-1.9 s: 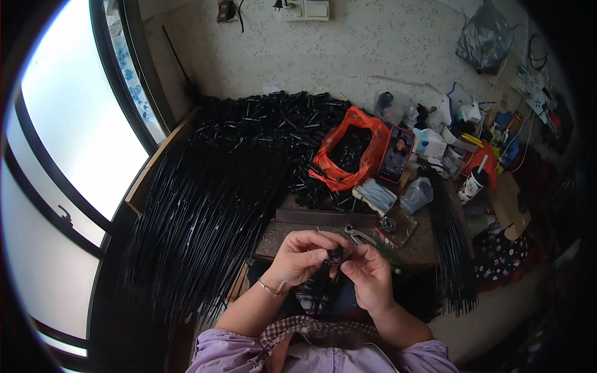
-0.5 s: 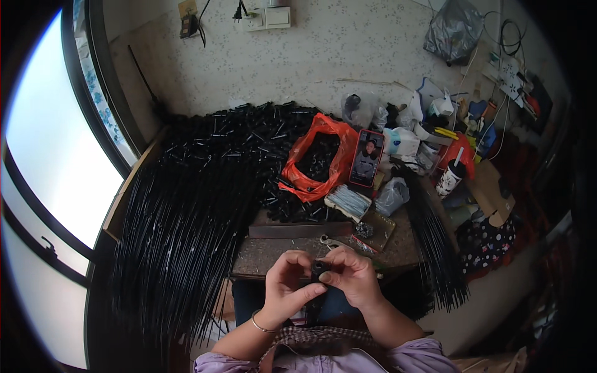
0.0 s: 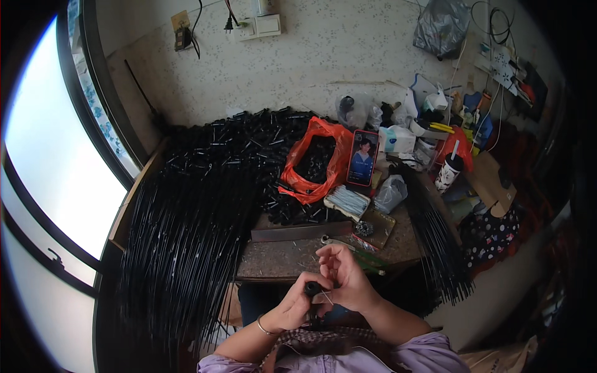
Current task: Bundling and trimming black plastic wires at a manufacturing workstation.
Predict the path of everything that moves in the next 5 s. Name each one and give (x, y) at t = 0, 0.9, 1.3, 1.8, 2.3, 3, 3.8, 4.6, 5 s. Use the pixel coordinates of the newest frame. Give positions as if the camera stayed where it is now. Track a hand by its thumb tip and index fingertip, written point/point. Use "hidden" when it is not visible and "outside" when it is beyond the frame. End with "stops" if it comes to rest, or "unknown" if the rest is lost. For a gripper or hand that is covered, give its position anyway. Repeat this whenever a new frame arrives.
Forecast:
black rib bundle with plastic hub: (313, 297) (267, 292) (283, 270) (257, 277) (260, 271) (257, 272) (274, 271) (283, 270) (288, 268)
green-handled pincers: (354, 255) (350, 250) (330, 260) (317, 281) (309, 300) (326, 278) (321, 296) (361, 218) (360, 224)
left hand: (302, 294)/(326, 282) (286, 301)/(285, 294) (279, 262)/(303, 246) (242, 257)/(264, 239) (271, 263)/(284, 249) (292, 285)/(274, 256) (307, 279)/(292, 263) (314, 269)/(301, 247) (319, 271)/(308, 253)
right hand: (313, 299)/(319, 253) (357, 268)/(360, 257) (343, 288)/(341, 280) (346, 303)/(350, 295) (330, 321)/(320, 311) (336, 303)/(336, 291) (331, 314)/(314, 296) (373, 234)/(375, 224) (373, 235)/(373, 224)

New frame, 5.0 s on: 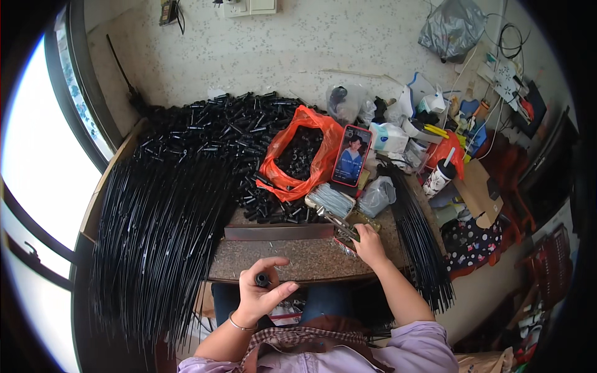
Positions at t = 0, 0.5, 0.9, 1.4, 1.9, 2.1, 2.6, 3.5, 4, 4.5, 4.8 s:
black rib bundle with plastic hub: (262, 280) (275, 304) (261, 328) (220, 322) (211, 314) (219, 309) (197, 314) (221, 298) (417, 182) (404, 224) (400, 224)
green-handled pincers: (342, 227) (360, 236) (358, 262) (333, 252) (305, 317) (310, 305) (293, 307) (321, 258) (332, 257) stops
left hand: (297, 285)/(285, 264) (324, 295)/(308, 257) (324, 313)/(303, 266) (285, 313)/(275, 255) (283, 304)/(273, 281) (278, 291)/(270, 279) (270, 296)/(259, 281) (242, 308)/(242, 254) (256, 289)/(253, 235) (148, 239)/(137, 231) (135, 241)/(134, 240)
right hand: (355, 238)/(356, 227) (318, 274)/(327, 262) (305, 303)/(314, 289) (315, 301)/(315, 292) (319, 337)/(299, 319) (324, 328)/(311, 309) (302, 327)/(292, 301) (328, 272)/(337, 254) (420, 239)/(428, 221) (417, 239)/(427, 229) (411, 235)/(423, 221)

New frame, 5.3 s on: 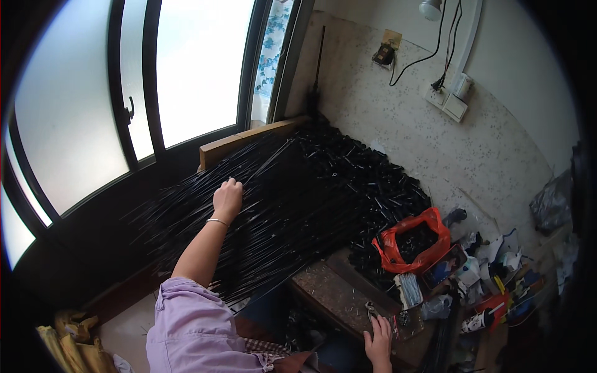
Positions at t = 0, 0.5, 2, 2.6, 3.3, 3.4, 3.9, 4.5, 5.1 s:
bunch of thin black ribs: (244, 179) (276, 149) (395, 277) (404, 292) (391, 281) (394, 274) (364, 315) (361, 304) (353, 303)
left hand: (239, 191)/(237, 191) (283, 161)/(271, 160) (369, 271)/(362, 279) (316, 155)/(322, 158) (383, 279)/(383, 278) (404, 281)/(406, 283) (341, 340)/(353, 339) (334, 333)/(360, 327) (335, 336)/(349, 336)
right hand: (367, 334)/(375, 320) (375, 334)/(377, 323) (371, 320)/(367, 316) (388, 318)/(385, 309) (370, 317)/(368, 309) (352, 327)/(352, 317) (401, 283)/(374, 281) (407, 304)/(383, 298) (379, 294)/(369, 293)

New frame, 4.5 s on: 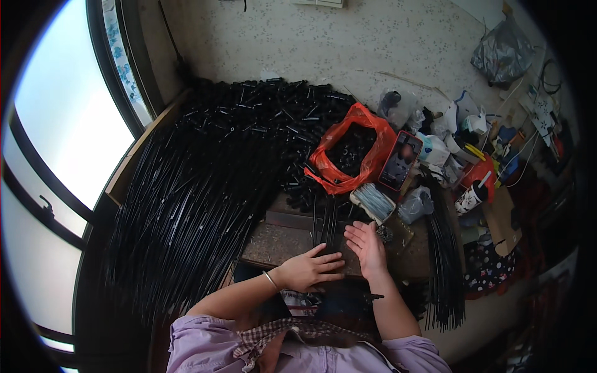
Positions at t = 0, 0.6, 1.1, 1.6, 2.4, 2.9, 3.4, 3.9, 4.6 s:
bunch of thin black ribs: (327, 244) (321, 246) (319, 238) (317, 247) (320, 236) (320, 233) (319, 243) (316, 240) (317, 258)
thin metal tie wire: hidden hidden hidden hidden hidden (361, 223) (357, 256) (342, 262) hidden
left hand: (320, 286)/(340, 268) (322, 287)/(336, 280) (325, 285)/(338, 273) (325, 281)/(326, 270) (344, 282)/(353, 273) (345, 254)/(349, 246) (348, 265)/(351, 255) (349, 276)/(353, 259) (311, 285)/(326, 251)
right hand: (376, 223)/(349, 226) (343, 223)/(333, 227) (372, 233)/(327, 240) (325, 276)/(320, 261) (373, 208)/(375, 203) (370, 227)/(369, 223) (369, 264)/(364, 256) (357, 266)/(351, 260) (337, 276)/(331, 276)

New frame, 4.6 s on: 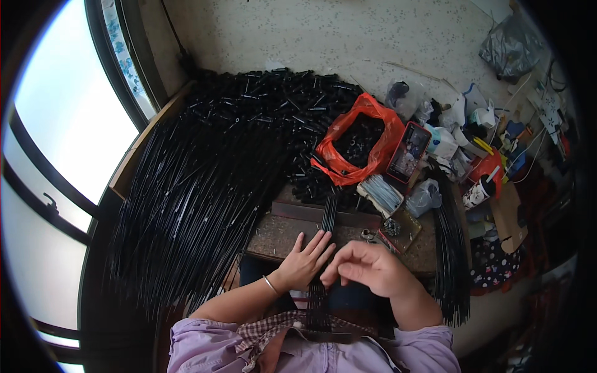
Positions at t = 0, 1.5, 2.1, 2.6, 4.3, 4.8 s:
thin metal tie wire: hidden hidden (337, 213) (360, 201) (334, 214) (330, 213)
left hand: (317, 279)/(333, 245) (306, 285)/(325, 255) unknown
right hand: (344, 272)/(338, 272) (347, 208)/(346, 205) (354, 219)/(349, 214) (360, 198)/(361, 195) (350, 214)/(347, 212) (343, 213)/(342, 211)

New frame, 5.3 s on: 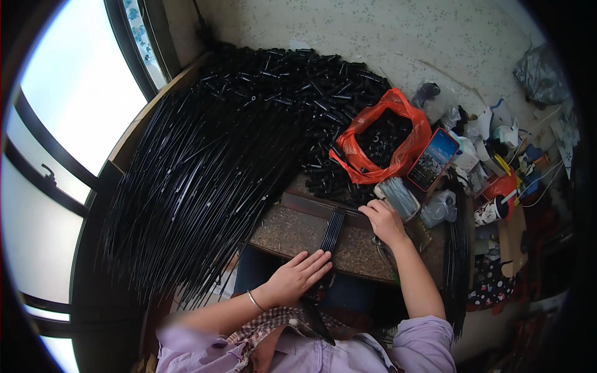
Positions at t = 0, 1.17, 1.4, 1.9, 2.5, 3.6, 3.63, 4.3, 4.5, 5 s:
bunch of thin black ribs: (326, 256) (388, 260) (319, 250) (392, 271) (331, 293) (333, 284) (333, 287) (318, 310) (320, 311) (315, 315)
thin metal tie wire: hidden hidden hidden hidden hidden (328, 252) (327, 254) (351, 273) (331, 269) (330, 271)
black plastic runner tube: hidden hidden hidden hidden hidden hidden hidden (314, 241) (291, 249) (295, 260)
small black plastic hub: hidden hidden hidden hidden hidden hidden hidden hidden (308, 251) (322, 265)
left hand: (301, 292)/(331, 262) (344, 285)/(345, 276) (294, 219)/(309, 233) (374, 324)/(385, 276) (349, 287)/(379, 260) (311, 180)/(310, 179) (308, 180)/(307, 178) (330, 238)/(330, 235) (313, 258)/(311, 250) (314, 273)/(318, 262)
right hand: (368, 214)/(365, 210) (434, 364)/(432, 325) (369, 251)/(339, 247) (402, 263)/(387, 249) (347, 260)/(338, 257) (346, 258)/(341, 256) (345, 259)/(340, 257) (333, 274)/(331, 271) (338, 272)/(335, 269) (330, 277)/(333, 269)

